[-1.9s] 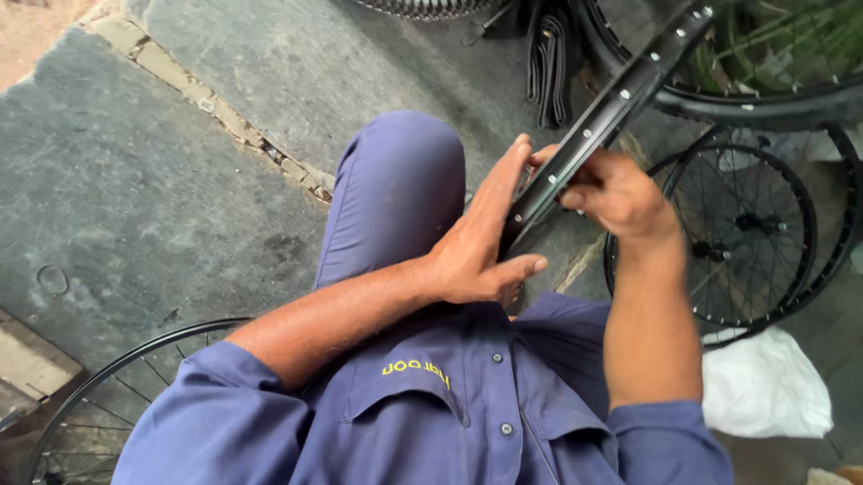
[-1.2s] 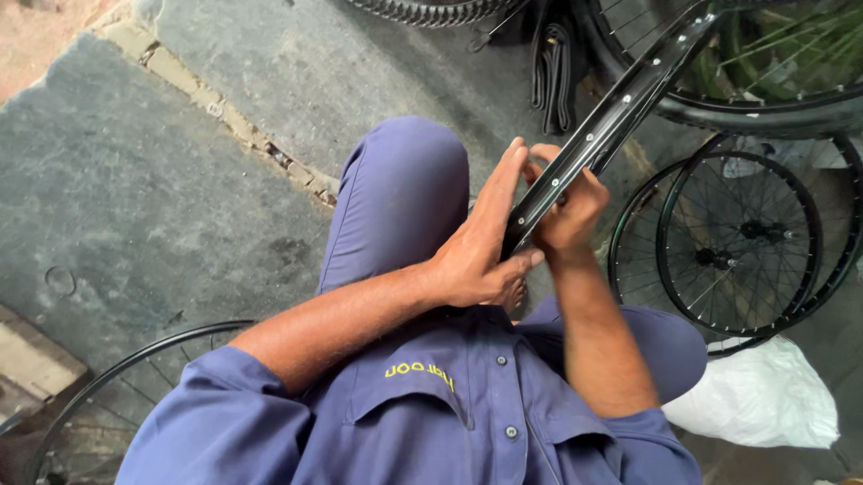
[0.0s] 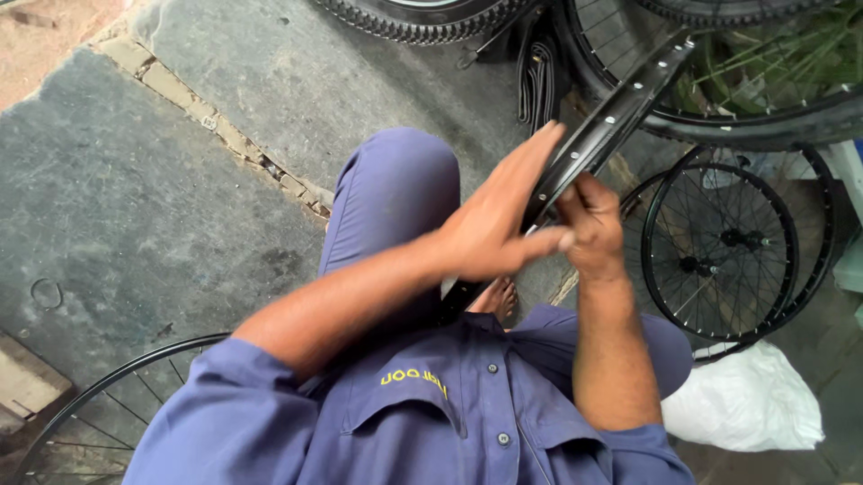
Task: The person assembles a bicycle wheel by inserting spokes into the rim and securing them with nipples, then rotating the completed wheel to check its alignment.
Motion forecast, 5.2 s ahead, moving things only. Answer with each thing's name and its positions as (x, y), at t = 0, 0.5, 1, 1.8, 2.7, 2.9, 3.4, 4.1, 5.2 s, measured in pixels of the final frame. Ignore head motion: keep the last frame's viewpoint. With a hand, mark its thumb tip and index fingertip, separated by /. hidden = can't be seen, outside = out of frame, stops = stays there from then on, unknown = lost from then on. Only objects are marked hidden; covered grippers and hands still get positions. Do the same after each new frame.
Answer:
black spoked bicycle wheel without tire: (580, 159) (600, 157) (599, 156) (591, 157) stops
left hand: (563, 240)/(549, 127) (525, 262)/(540, 169) (535, 277)/(520, 170) (528, 278)/(511, 172) stops
right hand: (565, 191)/(553, 174) (556, 216)/(571, 202) (527, 182)/(563, 195) (526, 187)/(554, 203) (549, 202)/(551, 190) (545, 225)/(547, 180) (549, 207)/(552, 196) (545, 210)/(560, 194) (562, 198)/(550, 178)

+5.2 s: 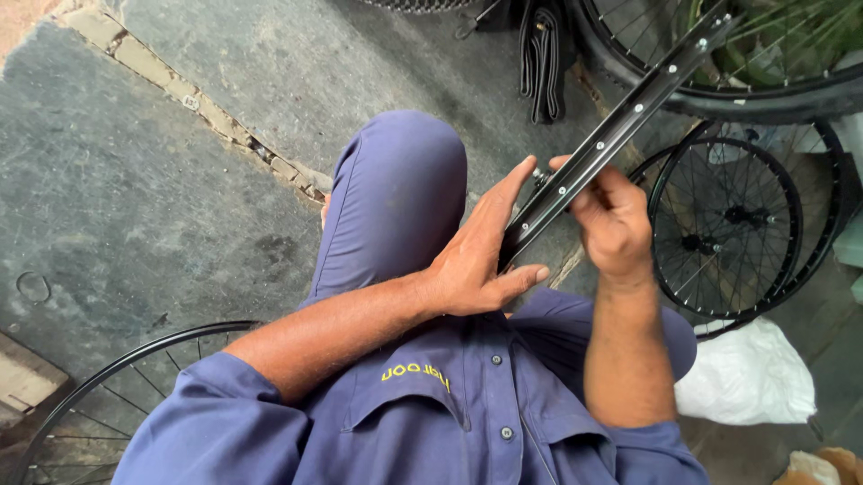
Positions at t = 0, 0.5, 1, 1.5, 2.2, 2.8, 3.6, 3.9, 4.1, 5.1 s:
right hand: (574, 187)/(562, 165) (549, 192)/(571, 184) (552, 186)/(570, 172) (572, 192)/(568, 183) (556, 193)/(571, 182) (566, 203)/(571, 169) (539, 161)/(575, 201) (579, 190)/(569, 168) (557, 204)/(560, 168) (544, 182)/(567, 165)

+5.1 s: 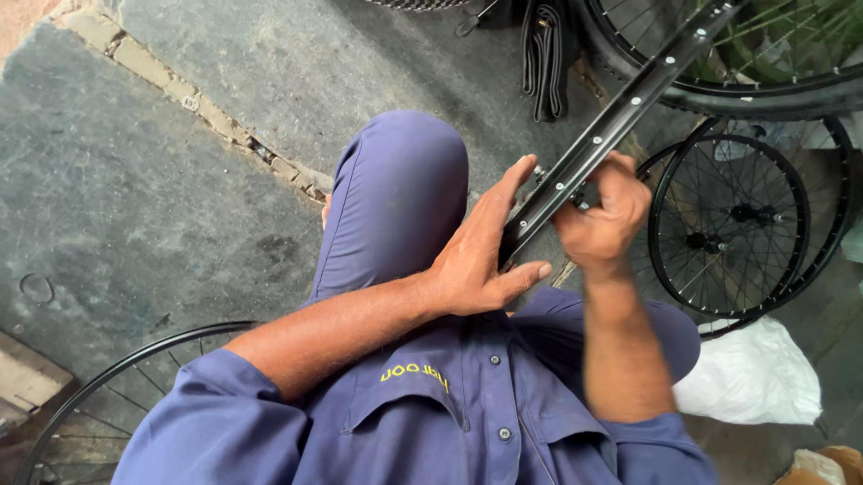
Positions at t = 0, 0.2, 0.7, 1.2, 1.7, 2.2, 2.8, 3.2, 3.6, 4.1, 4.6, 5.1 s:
black spoked bicycle wheel without tire: (607, 131) (609, 137) (604, 134) (606, 175) (623, 156) (612, 147) (612, 143) (609, 146) (605, 142) (610, 139) stops
left hand: (544, 272)/(520, 158) (544, 276)/(523, 160) (543, 273)/(522, 160) (568, 210)/(606, 87) (546, 282)/(550, 165) (508, 277)/(529, 162) (505, 275)/(521, 161) (507, 275)/(521, 160) (505, 272)/(515, 158) (504, 271)/(521, 156) (514, 273)/(521, 158) (504, 273)/(519, 158)
right hand: (543, 181)/(566, 164) (535, 171)/(574, 194) (558, 198)/(570, 180) (594, 207)/(604, 193) (569, 209)/(574, 173) (582, 192)/(570, 162) (537, 195)/(533, 162) (557, 211)/(543, 173) (534, 168)/(565, 186) (560, 205)/(567, 179) (542, 169)/(557, 151) (531, 177)/(570, 182)

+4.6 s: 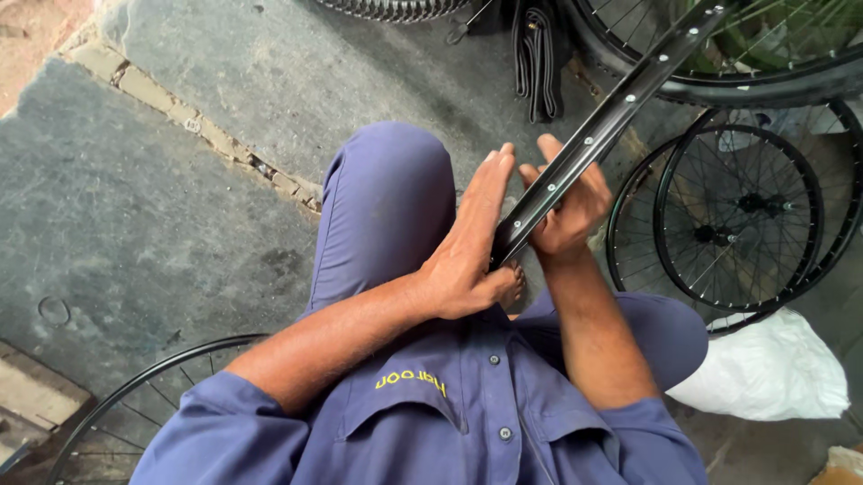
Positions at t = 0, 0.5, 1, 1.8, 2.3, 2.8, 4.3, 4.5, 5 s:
black spoked bicycle wheel without tire: (596, 135) (591, 133) (574, 144) (597, 152) (596, 146) (585, 139) (583, 135) stops
small metal spoke wrench: hidden hidden (546, 190) (558, 212) hidden hidden hidden hidden hidden
left hand: (507, 272)/(502, 158) (498, 273)/(500, 158) (536, 231)/(538, 121) (530, 277)/(519, 172) (533, 282)/(513, 169) (530, 278)/(500, 163) stops
right hand: (526, 167)/(539, 149) (517, 176)/(556, 178) (549, 197)/(554, 172) (543, 221)/(552, 185) (569, 194)/(556, 167) (524, 188)/(553, 188) (531, 190)/(543, 184) (560, 198)/(542, 168) (518, 179)/(560, 198)

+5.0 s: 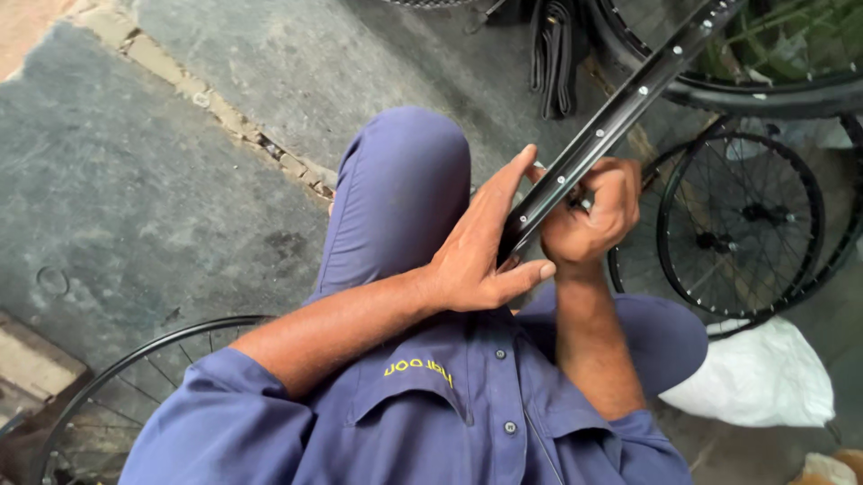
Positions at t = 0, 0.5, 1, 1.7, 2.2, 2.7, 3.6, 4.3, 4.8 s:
black spoked bicycle wheel without tire: (608, 127) (613, 131) (609, 131) (617, 133) (603, 168) (622, 153) (619, 145) (616, 144) (611, 139)
left hand: (546, 271)/(522, 153) (547, 275)/(525, 156) (545, 278)/(521, 157) (548, 279)/(527, 157) (591, 198)/(617, 88) (549, 279)/(557, 176) (553, 276)/(552, 168) (545, 264)/(547, 172) (544, 263)/(542, 169)
right hand: (537, 169)/(578, 191) (548, 190)/(557, 171) (576, 192)/(573, 166) (565, 193)/(572, 183) (598, 192)/(607, 175) (596, 188)/(585, 157) (558, 182)/(570, 165) (553, 162)/(571, 171) (564, 210)/(563, 170)

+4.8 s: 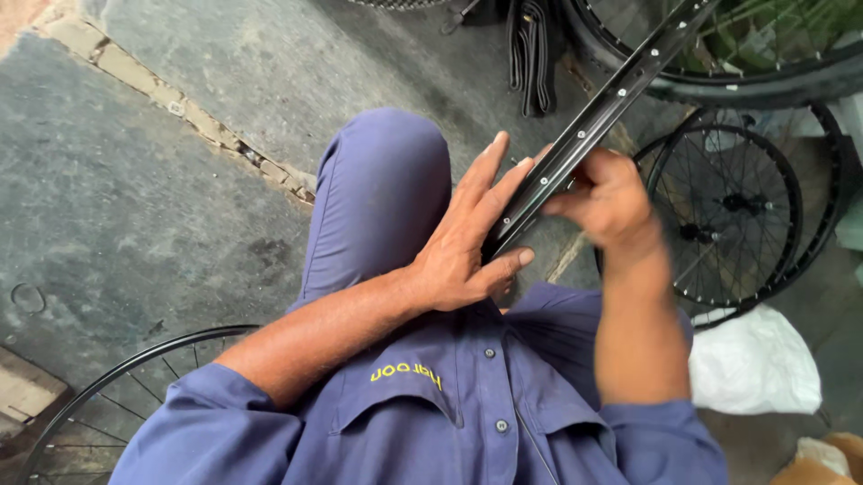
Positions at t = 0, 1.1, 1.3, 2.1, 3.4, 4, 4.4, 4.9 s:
black spoked bicycle wheel without tire: (588, 129) (588, 136) (590, 136) (594, 136) (586, 133) (599, 165) stops
small metal spoke wrench: hidden hidden hidden hidden hidden (600, 187) (599, 195) (635, 188)
left hand: (526, 256)/(521, 161) (525, 259)/(527, 168) (525, 260)/(526, 167) (525, 260)/(525, 167) (527, 258)/(511, 159) (504, 287)/(512, 247) (512, 301)/(509, 273) (510, 299)/(511, 267)
right hand: (545, 203)/(543, 163) (525, 173)/(559, 182) (555, 189)/(555, 165) (541, 193)/(549, 161) (558, 201)/(557, 177) (596, 203)/(612, 181) (590, 205)/(595, 180) (573, 183)/(589, 159)

